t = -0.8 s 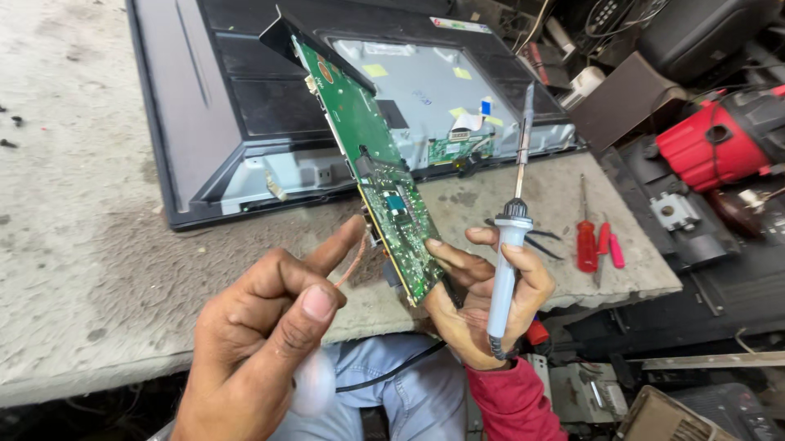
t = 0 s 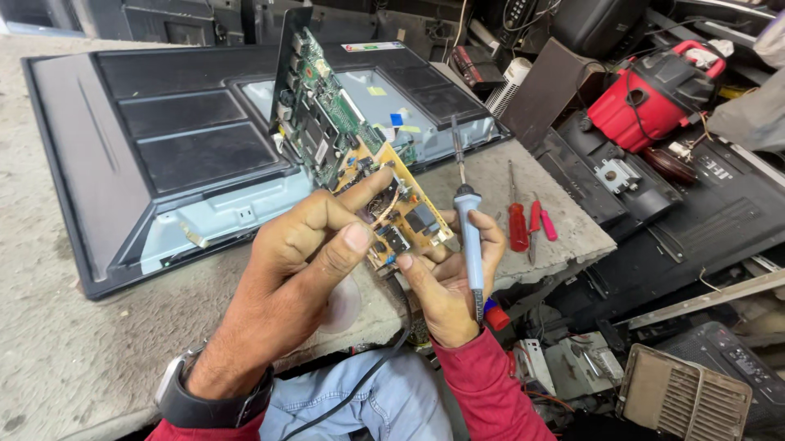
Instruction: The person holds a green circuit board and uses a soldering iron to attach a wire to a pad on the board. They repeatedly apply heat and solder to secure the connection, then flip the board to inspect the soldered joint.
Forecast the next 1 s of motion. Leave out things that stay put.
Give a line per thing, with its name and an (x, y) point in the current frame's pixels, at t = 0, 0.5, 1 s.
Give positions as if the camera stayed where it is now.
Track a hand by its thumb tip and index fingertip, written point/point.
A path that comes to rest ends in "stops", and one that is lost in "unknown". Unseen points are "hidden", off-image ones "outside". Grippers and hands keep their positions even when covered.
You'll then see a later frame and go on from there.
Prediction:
white spool of copper desoldering braid: (342, 303) (342, 291) (350, 287)
left hand: (359, 234)/(369, 244) (362, 222)/(367, 234) (370, 218)/(373, 228)
right hand: (404, 261)/(472, 213) (400, 258)/(462, 211) (424, 255)/(484, 208)

